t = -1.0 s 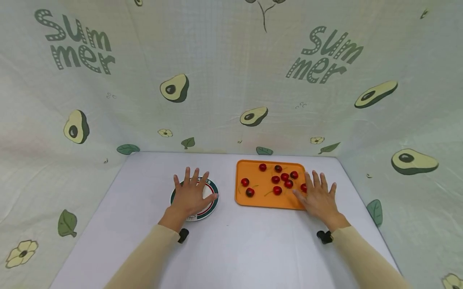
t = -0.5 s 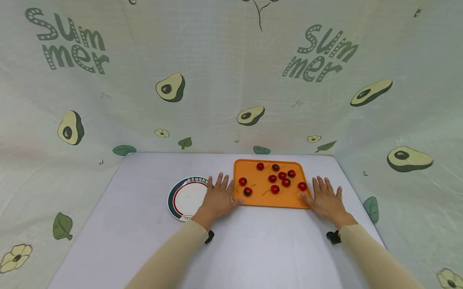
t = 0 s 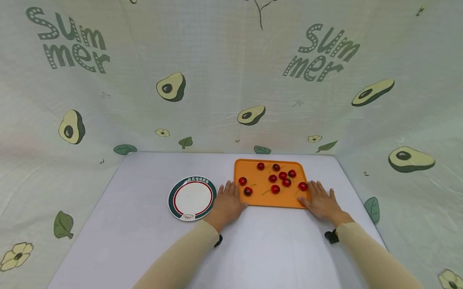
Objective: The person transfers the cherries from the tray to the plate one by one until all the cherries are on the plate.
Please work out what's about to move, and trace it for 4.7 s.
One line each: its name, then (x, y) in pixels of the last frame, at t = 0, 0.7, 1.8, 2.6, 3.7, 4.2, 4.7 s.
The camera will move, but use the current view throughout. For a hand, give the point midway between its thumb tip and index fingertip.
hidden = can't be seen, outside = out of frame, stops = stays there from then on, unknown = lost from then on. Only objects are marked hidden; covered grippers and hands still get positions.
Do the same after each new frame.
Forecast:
orange plastic tray: (271, 184) (268, 191) (264, 198) stops
left hand: (244, 198) (239, 209) (227, 218) (174, 186) (175, 198) stops
right hand: (308, 193) (304, 200) (301, 208) unknown

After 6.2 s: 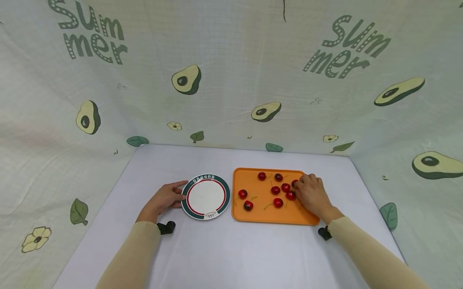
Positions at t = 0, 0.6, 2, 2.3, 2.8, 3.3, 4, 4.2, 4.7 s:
red cherry: (286, 188) (278, 182) (214, 184) (207, 187) (203, 190) (202, 191) (207, 191) stops
right hand: (299, 191) (290, 185) (224, 183) (216, 186) (211, 188) (210, 189) (213, 189) (219, 188) (244, 187)

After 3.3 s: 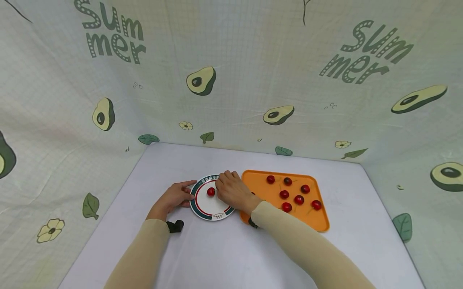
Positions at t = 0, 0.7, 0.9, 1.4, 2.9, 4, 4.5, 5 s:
red cherry: (305, 189) (305, 189) (305, 189) (305, 189) (305, 189) (304, 187) (303, 181) (288, 178)
right hand: (219, 190) (222, 190) (228, 190) (253, 190) (318, 188) (315, 189) (313, 185) (297, 182)

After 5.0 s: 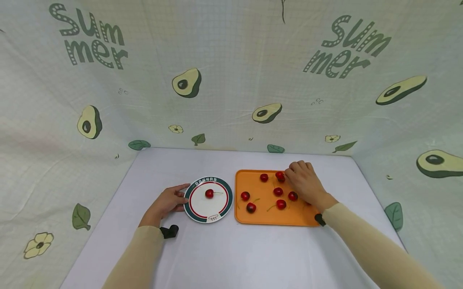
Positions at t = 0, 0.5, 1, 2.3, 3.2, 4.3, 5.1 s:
red cherry: (280, 175) (254, 178) (228, 185) (206, 200) (209, 201) stops
right hand: (289, 179) (263, 181) (235, 188) (212, 200) (215, 200) (258, 195) (297, 205)

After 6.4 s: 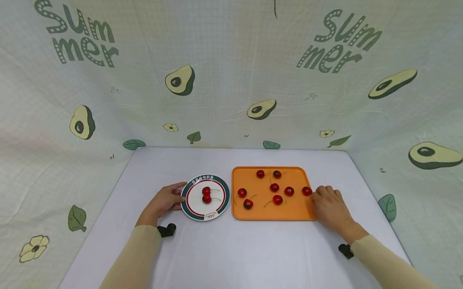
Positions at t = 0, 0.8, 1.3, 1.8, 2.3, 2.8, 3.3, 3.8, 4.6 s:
red cherry: (307, 191) (307, 191) (303, 187) (292, 183) (271, 178) (242, 177) (223, 176) (210, 179) (209, 183)
right hand: (319, 204) (322, 202) (320, 197) (310, 190) (287, 183) (258, 181) (235, 179) (222, 181) (217, 184)

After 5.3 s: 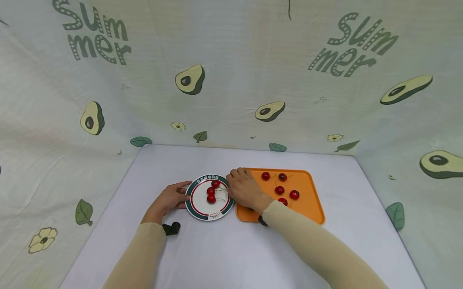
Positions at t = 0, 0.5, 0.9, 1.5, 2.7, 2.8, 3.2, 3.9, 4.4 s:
right hand: (230, 186) (249, 186) (274, 186) (298, 196) (309, 197) (309, 195) (305, 192) (295, 191) (302, 195)

